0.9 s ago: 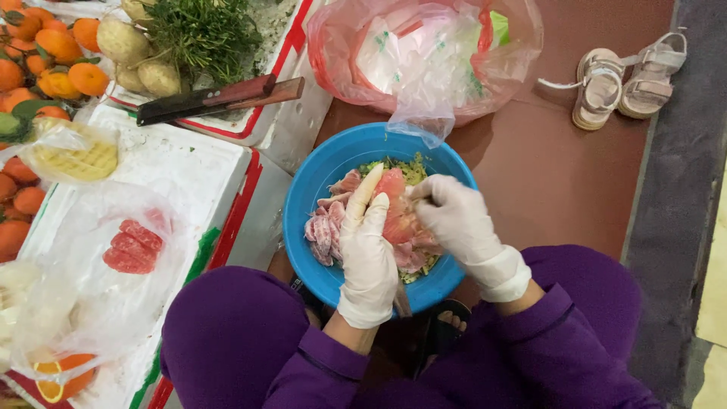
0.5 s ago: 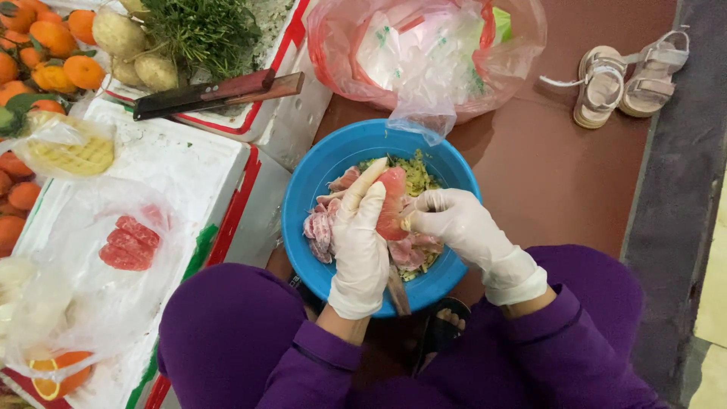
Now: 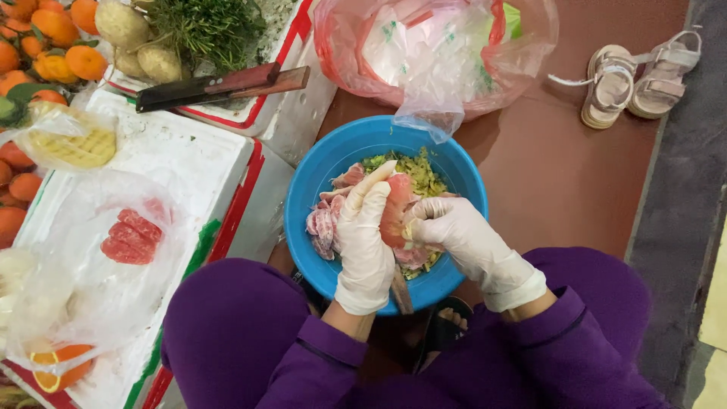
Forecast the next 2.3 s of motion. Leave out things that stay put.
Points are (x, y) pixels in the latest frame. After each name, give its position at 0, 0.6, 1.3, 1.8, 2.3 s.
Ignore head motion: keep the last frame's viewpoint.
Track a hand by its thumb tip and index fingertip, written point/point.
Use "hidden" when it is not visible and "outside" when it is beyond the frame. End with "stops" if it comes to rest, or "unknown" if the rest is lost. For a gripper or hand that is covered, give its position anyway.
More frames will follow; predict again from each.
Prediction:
left hand: (382, 186)/(381, 164) (367, 182)/(369, 162) (359, 181)/(369, 161) (377, 188)/(384, 173) (365, 172)/(374, 160)
right hand: (412, 234)/(412, 233) (406, 229)/(402, 224) (432, 197)/(427, 192) (405, 224)/(405, 202) (430, 198)/(430, 162)

